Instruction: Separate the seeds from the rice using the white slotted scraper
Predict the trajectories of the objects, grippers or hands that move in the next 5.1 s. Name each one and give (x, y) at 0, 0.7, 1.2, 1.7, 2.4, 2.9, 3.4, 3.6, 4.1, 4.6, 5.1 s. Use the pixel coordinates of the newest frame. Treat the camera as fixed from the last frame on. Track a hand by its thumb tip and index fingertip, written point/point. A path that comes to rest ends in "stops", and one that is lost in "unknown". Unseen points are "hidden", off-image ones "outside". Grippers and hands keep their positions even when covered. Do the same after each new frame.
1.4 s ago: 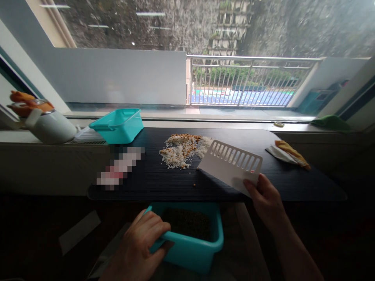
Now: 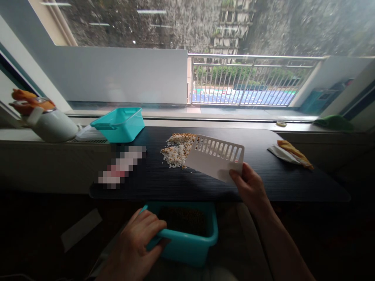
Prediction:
white slotted scraper: (215, 158) (212, 161) (189, 160) (170, 171) (210, 157) (204, 155) (209, 149) (207, 152) (205, 162) (208, 159) (204, 150)
teal plastic bin with dark contents: (181, 232) (177, 230) (169, 232) (154, 233) (169, 232) (174, 232) stops
left hand: (161, 232)/(168, 231) (155, 233)/(162, 229) (149, 233)/(155, 230) (132, 236)/(137, 232) (148, 233)/(154, 230) (153, 232)/(159, 231) stops
right hand: (229, 169)/(228, 163) (227, 171)/(225, 165) (204, 172)/(202, 165) (189, 174)/(186, 173) (221, 170)/(220, 166) (217, 166)/(215, 163) (219, 161)/(217, 157) (218, 162)/(216, 157) (219, 172)/(217, 167) (223, 172)/(220, 166) (215, 159)/(212, 154)

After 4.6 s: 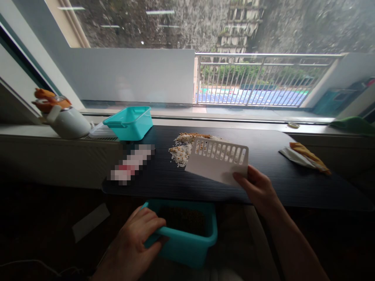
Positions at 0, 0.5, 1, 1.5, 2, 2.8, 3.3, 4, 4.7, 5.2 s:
white slotted scraper: (217, 160) (213, 151) (209, 149) (210, 149) (207, 150) (202, 150) (198, 150) (202, 156) (229, 151) (222, 150)
teal plastic bin with dark contents: (181, 231) (182, 231) (180, 229) (178, 229) (179, 229) (177, 228) (172, 228) (170, 227) (179, 231) (185, 231)
left hand: (158, 232)/(167, 230) (159, 231)/(168, 230) (159, 230)/(166, 230) (158, 229)/(165, 229) (159, 228)/(165, 228) (157, 228)/(163, 228) (155, 228)/(159, 226) (151, 228)/(156, 226) (160, 230)/(166, 227) (165, 231)/(171, 229)
right hand: (233, 173)/(229, 168) (224, 160)/(221, 155) (221, 157)/(218, 152) (223, 157)/(220, 152) (220, 158)/(218, 152) (215, 155)/(213, 151) (213, 156)/(210, 152) (218, 164)/(214, 159) (241, 163)/(240, 160) (234, 159)/(231, 155)

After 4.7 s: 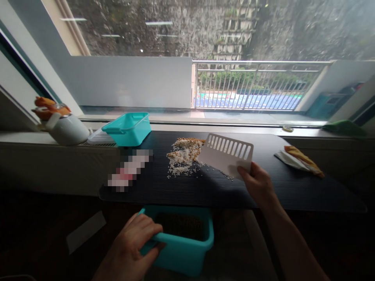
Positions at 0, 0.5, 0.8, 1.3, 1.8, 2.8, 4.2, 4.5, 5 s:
white slotted scraper: (226, 155) (219, 154) (214, 156) (218, 163) (217, 168) (190, 169) (200, 176) (229, 160) (212, 158)
teal plastic bin with dark contents: (178, 237) (183, 237) (184, 238) (184, 237) (183, 237) (181, 238) (184, 238) stops
left hand: (158, 237)/(164, 234) (163, 238)/(169, 235) (163, 236)/(171, 234) (161, 236)/(171, 234) (161, 235)/(171, 233) (161, 237)/(169, 235) (164, 237)/(172, 234) stops
right hand: (238, 167)/(236, 164) (231, 164)/(228, 159) (228, 165)/(225, 160) (233, 172)/(230, 165) (233, 177)/(230, 171) (204, 187)/(200, 176) (216, 195)/(211, 188) (238, 178)/(236, 175) (227, 172)/(224, 169)

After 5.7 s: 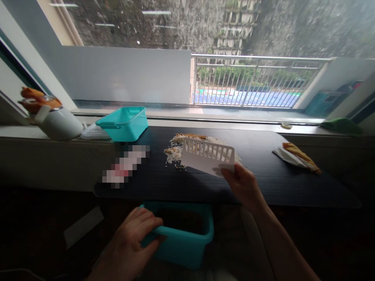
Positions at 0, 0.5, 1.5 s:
white slotted scraper: (207, 157) (207, 159) (190, 182)
teal plastic bin with dark contents: (178, 232) (172, 231) (162, 234)
left hand: (158, 231)/(164, 227) (153, 231)/(159, 227) (141, 234)/(145, 227)
right hand: (223, 169)/(220, 166) (222, 171)/(219, 167) (212, 186)/(206, 183)

